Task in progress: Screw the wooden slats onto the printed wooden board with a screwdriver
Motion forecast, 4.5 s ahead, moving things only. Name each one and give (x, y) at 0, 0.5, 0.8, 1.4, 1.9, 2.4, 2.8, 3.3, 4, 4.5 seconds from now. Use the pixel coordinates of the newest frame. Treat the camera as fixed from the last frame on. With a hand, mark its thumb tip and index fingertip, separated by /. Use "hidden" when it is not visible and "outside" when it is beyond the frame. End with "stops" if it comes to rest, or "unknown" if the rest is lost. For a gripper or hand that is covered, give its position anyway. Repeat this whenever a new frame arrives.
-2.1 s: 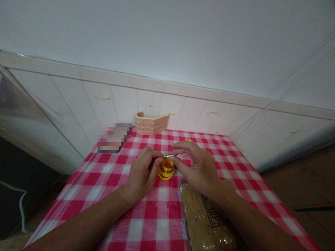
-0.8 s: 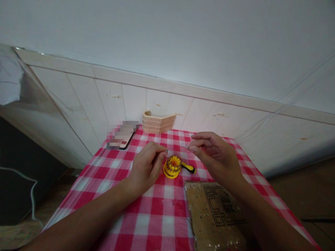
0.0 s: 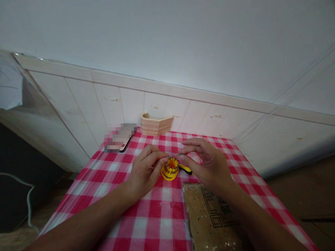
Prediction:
small metal screwdriver bit: (177, 155) (175, 158) (175, 159) (175, 160) (176, 159) (177, 158) (178, 159) (189, 163) stops
small dark screw: (169, 157) (169, 158) (169, 159) (169, 160) (170, 160) (171, 160) (172, 161) (177, 165) (175, 163) (176, 166)
left hand: (164, 157)/(169, 156) (164, 158)/(170, 159) (164, 159)/(170, 160) (165, 160)/(170, 163) (165, 160)/(171, 163) (166, 160)/(172, 161) (170, 161)/(173, 163) (177, 165)/(180, 163) (177, 163)/(179, 167) (177, 166)/(180, 166)
right hand: (182, 154)/(182, 145) (181, 158)/(177, 151) (181, 158)/(178, 150) (180, 161)/(176, 157) (182, 160)/(179, 157) (182, 160)/(179, 158) (184, 160)/(181, 157) (197, 165)/(196, 159) (197, 169)/(187, 163) (194, 168)/(184, 165)

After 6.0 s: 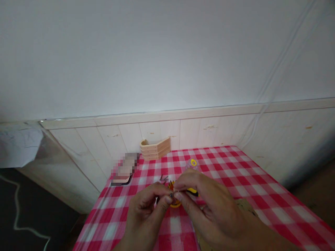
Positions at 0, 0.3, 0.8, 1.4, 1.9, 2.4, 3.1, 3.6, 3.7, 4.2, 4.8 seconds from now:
small metal screwdriver bit: (175, 194) (174, 193) (173, 192) (172, 189) (171, 187) (178, 169) (176, 168) (172, 174) (171, 175) (168, 179) hidden
small dark screw: (171, 196) (171, 195) (170, 193) (169, 191) (167, 190) (159, 177) (160, 180) stops
left hand: (172, 195)/(175, 200) (172, 194)/(174, 198) (172, 193)/(173, 196) (169, 190)/(171, 196) (166, 188)/(166, 193) (158, 175)/(157, 177) (160, 179)/(162, 182) stops
right hand: (181, 195)/(175, 192) (180, 194)/(174, 189) (180, 194)/(172, 193) (177, 189)/(174, 187) (178, 182)/(177, 180) (181, 168)/(178, 173) (177, 167)/(175, 163) (173, 173)/(172, 175) (173, 174)/(171, 176) (173, 177)/(168, 181) (174, 193)/(172, 193)

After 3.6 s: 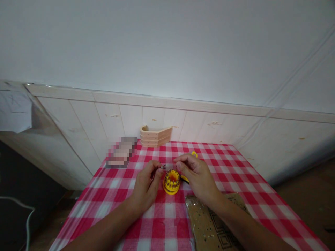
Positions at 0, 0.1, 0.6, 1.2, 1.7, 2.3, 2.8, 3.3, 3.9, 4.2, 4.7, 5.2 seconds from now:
small metal screwdriver bit: (175, 163) (173, 164) (169, 167) hidden hidden (169, 174) (173, 174) (171, 174) stops
small dark screw: (162, 168) (162, 168) (163, 168) (162, 167) (163, 167) (167, 175) stops
left hand: (162, 168)/(162, 172) (162, 168)/(162, 172) (161, 168)/(162, 172) (161, 168)/(162, 171) (160, 169)/(162, 172) (163, 176)/(169, 177) (165, 177)/(170, 176) (164, 176)/(168, 178) (163, 176)/(167, 179) (162, 176)/(167, 179) (163, 177)/(167, 182) (162, 177)/(167, 182)
right hand: (176, 162)/(174, 164) (176, 163)/(173, 165) (174, 166)/(169, 169) (175, 181)/(173, 181) (176, 169)/(176, 172) (178, 172)/(167, 172) (177, 173)/(171, 171) (176, 173)/(170, 178) (176, 171)/(172, 178) (176, 176)/(169, 178) (178, 179)/(172, 181) (177, 181)/(170, 180)

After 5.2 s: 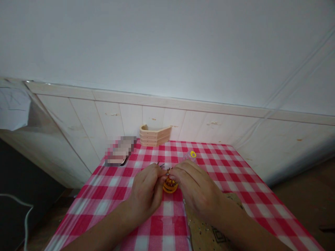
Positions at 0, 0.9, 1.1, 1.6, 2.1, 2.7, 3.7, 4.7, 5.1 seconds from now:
small metal screwdriver bit: (169, 174) (169, 176) (169, 174) (171, 176) (175, 171) (175, 176) (176, 169) (176, 174) (191, 157)
small dark screw: (167, 175) hidden hidden hidden (163, 172) (156, 163) (165, 171) (157, 164) hidden
left hand: (161, 175)/(166, 181) (160, 176)/(167, 181) (161, 175)/(167, 179) (162, 177)/(167, 179) (159, 174)/(165, 175) (155, 164)/(155, 163) (162, 172)/(163, 167) (154, 163)/(154, 160) (156, 150)/(155, 149)
right hand: (176, 179)/(169, 178) (177, 178)/(172, 185) (174, 176)/(168, 179) (168, 176)/(165, 176) (175, 169)/(176, 170) (177, 176)/(175, 183) (178, 165)/(180, 170) (179, 173)/(173, 179) (192, 158)/(193, 159)

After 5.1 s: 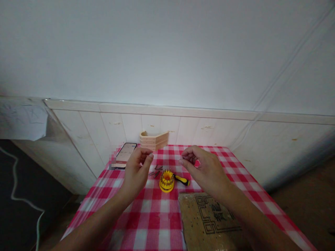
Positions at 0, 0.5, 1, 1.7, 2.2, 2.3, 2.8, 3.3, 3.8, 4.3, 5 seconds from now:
yellow screwdriver bit holder: (167, 181) (167, 181) (167, 181) (166, 178) (153, 168) (154, 169) (157, 170) (156, 171) (157, 172) (156, 172) (156, 176)
clear plastic cover with yellow top: (186, 161) (186, 161) (186, 161) (186, 161) (186, 161) (186, 161) (186, 161) (169, 155) (168, 160) (171, 163) (166, 170)
small metal screwdriver bit: (181, 158) (185, 146) hidden hidden hidden hidden (167, 187) stops
left hand: (152, 153)/(151, 153) (151, 186)/(153, 188) (154, 181)/(159, 172) (167, 184)/(167, 172) (156, 175)/(154, 163) (157, 175)/(155, 162) (161, 177)/(158, 162) (159, 176)/(156, 164) (160, 179)/(158, 163) (155, 171)/(157, 166) (147, 169)/(152, 173)
right hand: (182, 159)/(182, 160) (185, 149)/(182, 146) (182, 159)/(178, 154) (187, 182)/(185, 181) (168, 188)/(164, 191) (169, 186)/(165, 187) (184, 162)/(185, 156) (167, 156)/(168, 145) (167, 161)/(168, 154) (167, 159)/(173, 159) (157, 161)/(161, 166)

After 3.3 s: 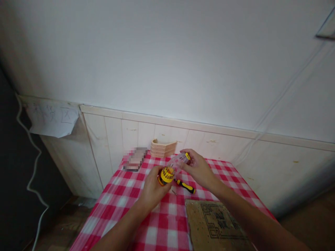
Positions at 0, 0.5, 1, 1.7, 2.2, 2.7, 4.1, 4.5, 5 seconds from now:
yellow screwdriver bit holder: (166, 176) (167, 177) (168, 175) (167, 180) (164, 183) (165, 176) (178, 154) stops
clear plastic cover with yellow top: (180, 162) (178, 166) (181, 169) (177, 175) (176, 180) (176, 176) (179, 147) stops
left hand: (168, 180)/(166, 169) (170, 183)/(169, 169) (169, 174)/(168, 171) (160, 172)/(163, 177) (163, 169)/(167, 180) (159, 167)/(161, 173) (164, 173)/(164, 175) (177, 180)/(175, 182) (174, 158)/(172, 161)
right hand: (178, 163)/(179, 153) (178, 167)/(179, 161) (178, 165)/(183, 166) (170, 166)/(173, 171) (169, 179)/(171, 172) (169, 164)/(173, 172) (200, 172)/(200, 168) (225, 208)/(226, 207) (187, 183)/(186, 182)

